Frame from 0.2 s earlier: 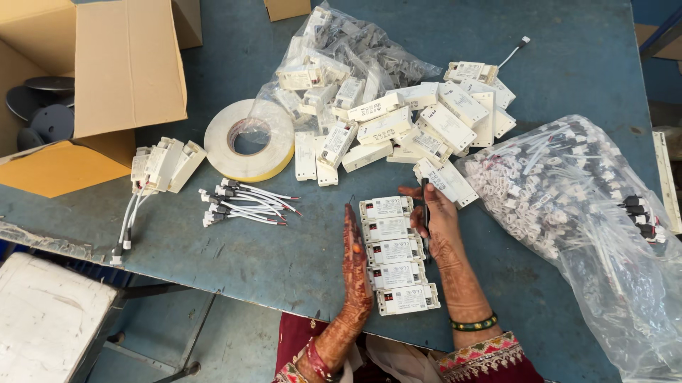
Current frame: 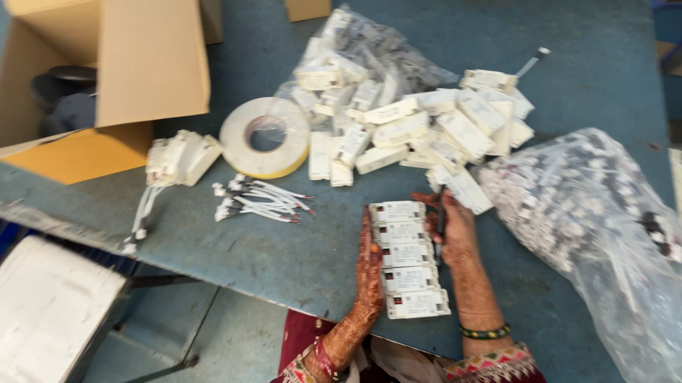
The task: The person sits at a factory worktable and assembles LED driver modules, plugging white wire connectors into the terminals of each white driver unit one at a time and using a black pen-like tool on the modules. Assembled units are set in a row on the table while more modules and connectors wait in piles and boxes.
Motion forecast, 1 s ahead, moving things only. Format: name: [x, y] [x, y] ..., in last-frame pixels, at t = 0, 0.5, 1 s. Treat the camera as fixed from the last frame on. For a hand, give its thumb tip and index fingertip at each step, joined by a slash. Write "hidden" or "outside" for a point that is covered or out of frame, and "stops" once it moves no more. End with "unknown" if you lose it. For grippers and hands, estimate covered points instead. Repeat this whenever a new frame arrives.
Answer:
black pen-like tool: [440, 221] [467, 223] [461, 226]
bunch of white wire connectors: [261, 200] [262, 200] [276, 213]
left hand: [391, 248]/[383, 220] [283, 215]/[288, 193] [294, 222]/[301, 207]
right hand: [450, 188]/[429, 199] [508, 191]/[473, 208] [501, 194]/[468, 211]

